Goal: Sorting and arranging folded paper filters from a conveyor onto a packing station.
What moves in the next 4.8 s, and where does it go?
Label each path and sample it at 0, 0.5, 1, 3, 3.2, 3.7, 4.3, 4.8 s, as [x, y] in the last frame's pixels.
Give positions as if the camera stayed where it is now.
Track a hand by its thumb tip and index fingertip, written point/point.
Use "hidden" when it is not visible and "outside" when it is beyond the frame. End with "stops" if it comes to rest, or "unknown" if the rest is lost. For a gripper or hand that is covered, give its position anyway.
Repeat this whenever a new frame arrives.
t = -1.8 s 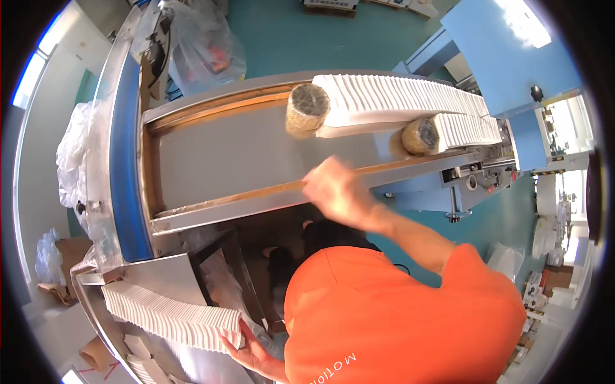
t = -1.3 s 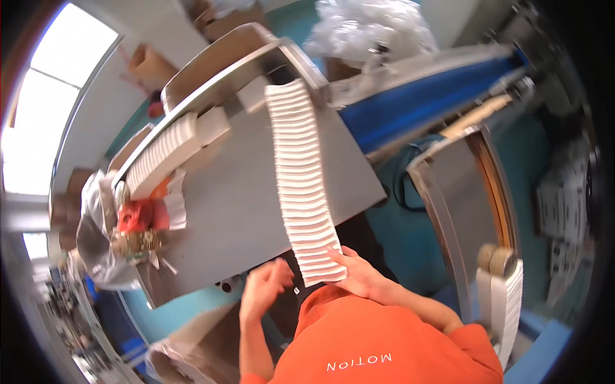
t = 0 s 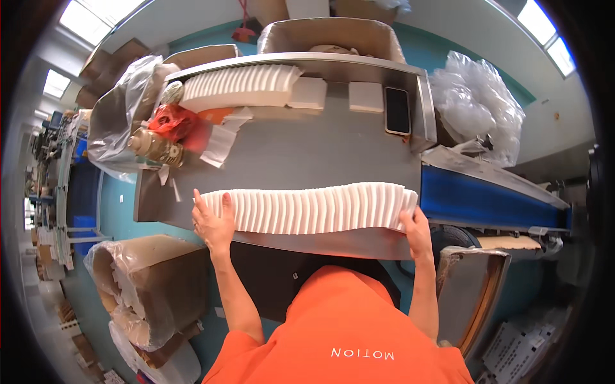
long row of folded white paper filters: [306, 210] [318, 208] [321, 206] [337, 199] [329, 202] [333, 200] [341, 198] [349, 198]
small packet of folded white filters: hidden hidden hidden [404, 205] [415, 196] [514, 201] stops
small packet of folded white filters: hidden hidden hidden hidden hidden [408, 201] [478, 192] [478, 192]
left hand: [227, 195]/[194, 191] [244, 194]/[207, 188] [245, 193]/[210, 188] unknown
right hand: [406, 207]/[401, 205] [411, 204]/[399, 204] [413, 210]/[407, 205] [400, 202]/[393, 200] [416, 205]/[411, 202] [417, 210]/[411, 205] [418, 209]/[412, 205] [412, 211]/[406, 206]

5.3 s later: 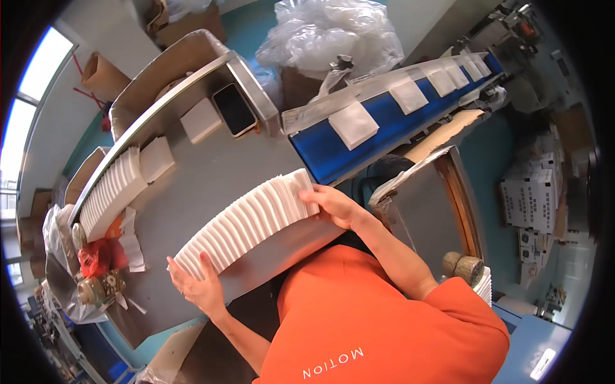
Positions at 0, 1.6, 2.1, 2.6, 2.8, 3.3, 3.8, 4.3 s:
long row of folded white paper filters: [245, 224] [244, 221] [241, 219] [259, 226] [265, 230] [260, 227] [252, 224] [247, 221]
small packet of folded white filters: hidden [305, 170] [368, 106] [368, 106] [368, 106] [368, 106] hidden hidden
small packet of folded white filters: hidden hidden [304, 175] [326, 126] [326, 126] [326, 126] [326, 126] hidden
left hand: [203, 253]/[166, 257] [217, 246]/[175, 245] [216, 243]/[174, 239] [256, 265]/[205, 246] [261, 267]/[209, 253] [248, 262]/[202, 248] [219, 240]/[181, 239] [231, 239]/[185, 233]
right hand: [301, 195]/[295, 196] [318, 176]/[312, 174] [314, 178]/[309, 178] [298, 230]/[299, 188] [305, 232]/[305, 190] [307, 219]/[303, 191] [308, 192]/[303, 197] [293, 187]/[287, 188]

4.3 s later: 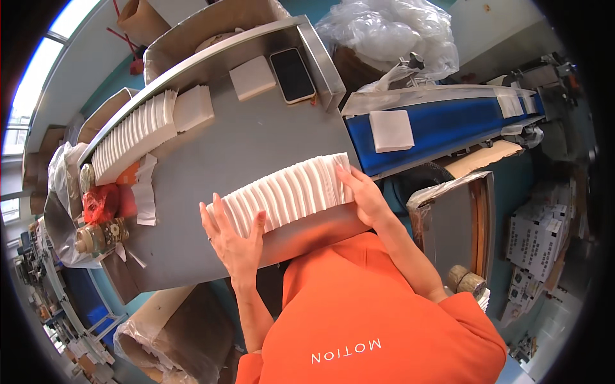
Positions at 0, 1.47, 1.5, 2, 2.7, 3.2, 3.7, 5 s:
long row of folded white paper filters: [283, 195] [294, 187] [291, 189] [295, 189] [294, 186] [294, 184] [299, 181] [302, 184]
small packet of folded white filters: hidden hidden hidden hidden [357, 152] [415, 125] [415, 125] hidden
left hand: [263, 211]/[213, 195] [289, 207]/[238, 184] [290, 207]/[239, 183] [297, 205]/[247, 178] [296, 201]/[250, 174] [296, 198]/[248, 172] [307, 197]/[260, 167] [322, 200]/[276, 164]
right hand: [338, 170]/[328, 170] [332, 168]/[331, 166] [329, 170]/[329, 167] [335, 168]/[335, 162] [357, 164]/[350, 162] [337, 184]/[328, 183] [330, 169]/[320, 168] [332, 177]/[328, 172]

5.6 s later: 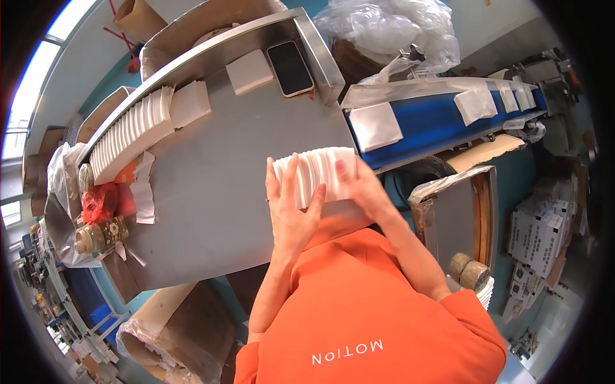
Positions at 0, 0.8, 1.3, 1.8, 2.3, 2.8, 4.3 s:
long row of folded white paper filters: [313, 176] [306, 177] [312, 174] [313, 175] [321, 172] [297, 173] hidden
left hand: [323, 188]/[291, 156] [326, 190]/[279, 155] [328, 189]/[281, 163] [326, 186]/[295, 163] [323, 186]/[305, 162] [300, 179]/[291, 163] [335, 212]/[332, 191]
right hand: [339, 162]/[335, 157] [331, 175]/[322, 176] [332, 167]/[323, 168] [329, 167]/[322, 165] [329, 169]/[322, 167] [340, 175]/[332, 179] [357, 272]/[350, 271]

